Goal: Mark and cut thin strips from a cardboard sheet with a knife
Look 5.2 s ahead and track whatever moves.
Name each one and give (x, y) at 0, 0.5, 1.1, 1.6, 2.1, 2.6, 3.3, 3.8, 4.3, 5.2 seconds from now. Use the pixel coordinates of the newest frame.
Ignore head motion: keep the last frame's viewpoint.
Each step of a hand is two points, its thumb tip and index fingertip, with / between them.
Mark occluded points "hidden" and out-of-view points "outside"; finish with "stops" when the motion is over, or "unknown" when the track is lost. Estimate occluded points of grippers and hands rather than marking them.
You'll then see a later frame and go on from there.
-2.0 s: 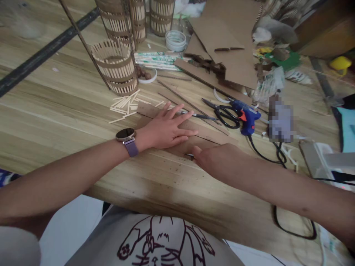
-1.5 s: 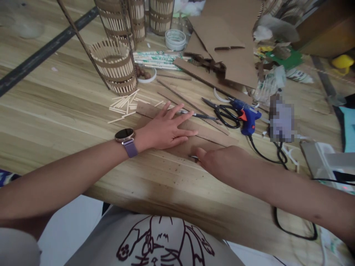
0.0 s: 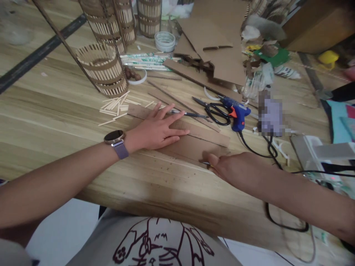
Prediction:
yellow and black utility knife: (209, 166) (219, 169) (223, 172) (227, 173) (229, 174) (194, 157) (176, 151) (186, 155) (204, 163) (225, 172)
wide rectangular cardboard piece: (176, 149) (177, 148) (179, 148) (179, 149) (178, 148) (177, 148) (186, 138) (177, 149) stops
right hand: (220, 165)/(209, 163) (229, 166)/(218, 165) (230, 171)/(225, 170) (228, 173)/(227, 172) (231, 174)/(231, 174) (192, 159)/(194, 157) (187, 153)/(183, 152) (196, 157)/(193, 158) (211, 163)/(207, 163) (226, 172)/(228, 173)

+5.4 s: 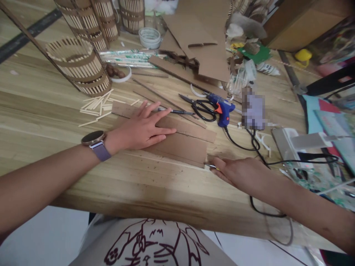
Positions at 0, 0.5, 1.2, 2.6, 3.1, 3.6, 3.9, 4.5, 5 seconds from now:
yellow and black utility knife: (216, 168) (223, 170) (172, 152) (197, 160) (234, 173) (192, 149) (215, 156) (168, 153) (165, 153)
wide rectangular cardboard piece: (167, 146) (167, 146) (163, 144) (166, 144) (167, 145) (161, 141) (168, 145) (172, 138) (172, 137)
left hand: (164, 136)/(175, 132) (165, 136)/(175, 132) (164, 132)/(173, 124) (165, 135)/(174, 132) (164, 135)/(175, 133) (156, 122)/(166, 112) (154, 123)/(165, 112) (168, 131)/(175, 119) (169, 132)/(175, 121)
right hand: (214, 168)/(216, 167) (219, 170)/(222, 170) (170, 154)/(175, 152) (206, 160)/(202, 161) (225, 172)/(225, 170) (187, 162)/(189, 142) (206, 166)/(206, 144) (168, 156)/(172, 152) (171, 153)/(170, 149)

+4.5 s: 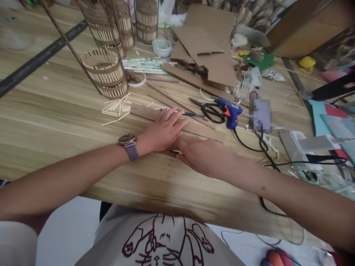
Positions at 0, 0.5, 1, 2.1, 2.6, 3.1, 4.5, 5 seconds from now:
yellow and black utility knife: (180, 152) (177, 152) hidden (185, 156) (200, 160) (215, 164) hidden hidden
wide rectangular cardboard piece: (183, 138) (183, 138) (170, 150) (175, 149) (176, 148) (178, 147) (170, 147) (175, 147)
left hand: (180, 132)/(186, 121) (181, 133)/(186, 122) (181, 135)/(185, 132) (182, 135)/(180, 136) stops

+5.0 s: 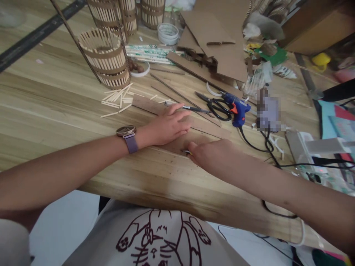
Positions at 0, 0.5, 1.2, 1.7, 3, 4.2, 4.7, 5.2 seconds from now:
yellow and black utility knife: hidden (224, 162) (256, 182) (222, 173) (196, 141) (195, 143) (205, 151) (230, 169)
wide rectangular cardboard piece: (177, 143) (181, 143) (218, 139) (168, 123) (169, 142) (168, 145) stops
left hand: (185, 130)/(183, 132) (186, 130)/(183, 132) (192, 158)/(200, 125) (173, 127)/(173, 123) (191, 124)/(194, 105) stops

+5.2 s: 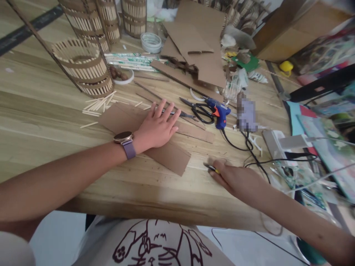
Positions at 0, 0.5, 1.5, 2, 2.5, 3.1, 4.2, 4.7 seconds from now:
yellow and black utility knife: (215, 170) (182, 148) (201, 141) (209, 137) (222, 145) stops
wide rectangular cardboard piece: (155, 150) (155, 150) (155, 150) (153, 147) (153, 142) (164, 159) (162, 157) (160, 162)
left hand: (176, 127)/(179, 110) (176, 127)/(179, 109) (176, 127)/(179, 110) (173, 131)/(175, 117) (144, 146)/(160, 125) (148, 167)/(147, 166) (152, 159)/(146, 162) (151, 166)/(142, 172)
right hand: (213, 170)/(211, 165) (180, 149)/(185, 150) unknown

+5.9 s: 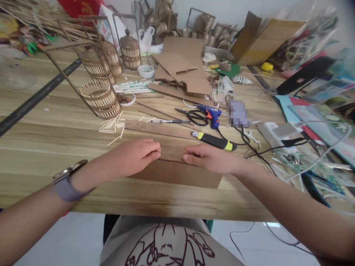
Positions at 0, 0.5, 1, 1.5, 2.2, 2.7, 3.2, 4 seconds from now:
yellow and black utility knife: (215, 141) (209, 138) (187, 152) (176, 156) (183, 159) (207, 167) (190, 163) (161, 155)
wide rectangular cardboard piece: (169, 171) (166, 171) (167, 170) (166, 172) (166, 171) (168, 172) (168, 172) (157, 170)
left hand: (158, 153)/(153, 160) (159, 153)/(153, 160) (163, 173)/(160, 151) (162, 177)/(159, 149) (161, 174)/(159, 149) (160, 174)/(159, 149) (159, 174)/(160, 149) (150, 175)/(144, 149)
right hand: (180, 158)/(195, 164) (208, 143)/(207, 135) (191, 155)/(190, 154) (178, 159)/(184, 160) (196, 162)/(194, 164) (225, 171)/(220, 174) unknown

